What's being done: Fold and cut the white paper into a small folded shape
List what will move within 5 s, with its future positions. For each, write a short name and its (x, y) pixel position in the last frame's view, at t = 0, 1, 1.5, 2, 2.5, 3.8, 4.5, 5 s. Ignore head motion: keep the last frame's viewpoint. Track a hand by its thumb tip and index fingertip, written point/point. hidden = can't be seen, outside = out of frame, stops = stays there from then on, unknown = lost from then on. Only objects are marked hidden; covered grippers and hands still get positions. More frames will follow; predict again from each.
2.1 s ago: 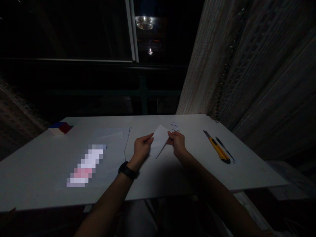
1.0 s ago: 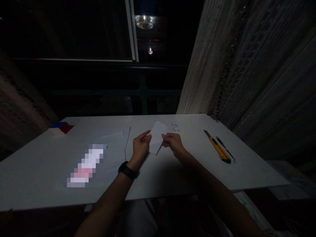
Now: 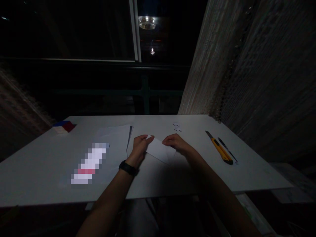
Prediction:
folded white paper: (160, 150) (159, 141) (166, 151) (168, 150) (175, 146) (159, 136) (161, 140) (162, 137)
left hand: (155, 137)/(153, 138) (150, 133)/(147, 132) (164, 147)/(164, 148) (163, 146)/(163, 149) (163, 147)/(162, 149) (153, 134)/(152, 134) (158, 139)/(158, 141) (159, 138)/(158, 142)
right hand: (164, 144)/(163, 144) (166, 136)/(166, 134) (168, 141)/(169, 140) (169, 139)/(171, 139) (177, 135)/(178, 134) (167, 134)/(165, 134) (163, 139)/(163, 137) (166, 134)/(167, 138)

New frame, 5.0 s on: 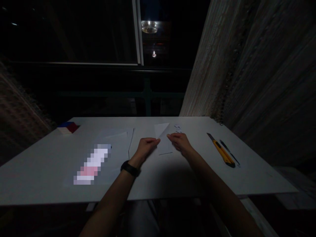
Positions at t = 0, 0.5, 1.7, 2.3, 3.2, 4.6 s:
folded white paper: (163, 139) (166, 141) (162, 142) (164, 145) stops
left hand: (161, 140)/(160, 143) (161, 143)/(160, 138) (158, 138)/(156, 135) (160, 141)/(158, 136) stops
right hand: (168, 136)/(168, 139) (168, 139)/(167, 136) (164, 140)/(165, 129) (165, 139)/(165, 137) (165, 140)/(164, 138) (166, 138)/(166, 136)

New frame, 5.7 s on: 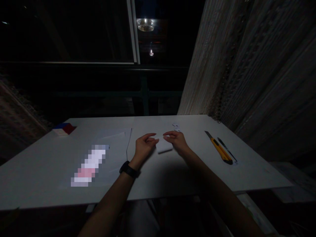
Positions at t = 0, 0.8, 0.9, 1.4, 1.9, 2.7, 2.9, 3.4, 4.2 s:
right hand: (164, 138)/(164, 136) (164, 138)/(164, 136) (164, 138)/(164, 136) (164, 138)/(165, 136) (165, 135)/(166, 137) (164, 136)/(166, 140) (164, 137)/(166, 140) (163, 138)/(165, 140) (160, 144)/(160, 139)

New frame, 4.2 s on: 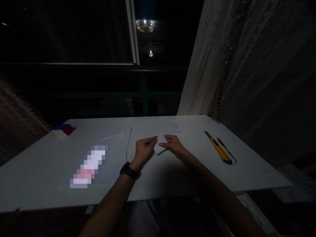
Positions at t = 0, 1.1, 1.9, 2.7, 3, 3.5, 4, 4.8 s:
folded white paper: (160, 145) (158, 141) (157, 139) stops
left hand: (157, 141)/(157, 137) (153, 138)/(153, 134) (153, 137)/(151, 134) stops
right hand: (159, 145)/(160, 140) (157, 143)/(159, 137) (155, 148)/(158, 138) (155, 145)/(159, 143) (155, 147)/(159, 142) (155, 146)/(158, 140) (156, 144)/(159, 144) (160, 138)/(163, 143)

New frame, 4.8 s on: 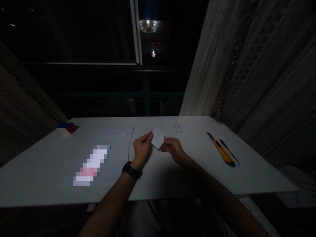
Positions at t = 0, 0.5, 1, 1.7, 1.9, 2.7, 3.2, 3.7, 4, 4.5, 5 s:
folded white paper: (157, 138) (158, 138) (158, 138) (160, 147) (158, 143) (161, 154) (165, 154) (166, 148) (162, 151) (160, 156) (158, 154)
left hand: (153, 136)/(152, 132) (153, 136)/(152, 133) (152, 135)/(151, 132) (159, 139)/(156, 134) (156, 137)/(153, 136) (163, 146)/(161, 149) (162, 147)/(161, 149) (160, 144)/(160, 144) (162, 142)/(160, 147) (162, 144)/(158, 149) (160, 142)/(156, 148)
right hand: (162, 138)/(165, 143) (164, 136)/(165, 141) (171, 131)/(166, 138) (163, 138)/(166, 143) (162, 139)/(164, 142) (161, 144)/(161, 145) (163, 142)/(165, 144) (166, 137)/(169, 141) (163, 142)/(165, 146) (163, 148)/(163, 150) (167, 148)/(166, 149)

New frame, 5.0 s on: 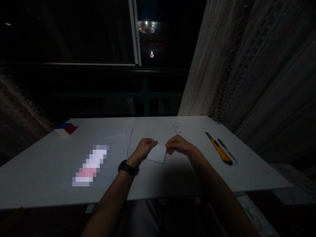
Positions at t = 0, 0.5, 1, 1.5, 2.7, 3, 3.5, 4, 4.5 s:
folded white paper: (157, 153) (158, 147) (163, 151) (168, 147) (160, 147) (160, 147) (155, 152) (153, 147) (154, 147)
left hand: (159, 142)/(156, 148) (157, 138)/(155, 144) (161, 145)/(160, 147) (161, 145)/(160, 147) (158, 140)/(156, 143) (159, 140)/(157, 143) (156, 139)/(155, 142) (150, 135)/(149, 139) (152, 135)/(152, 139)
right hand: (166, 147)/(165, 149) (165, 138)/(164, 141) (162, 141)/(165, 145) (166, 137)/(169, 141) (168, 133)/(168, 138) (162, 140)/(163, 144) (160, 146)/(160, 148) (163, 139)/(162, 139) (162, 142)/(160, 140)

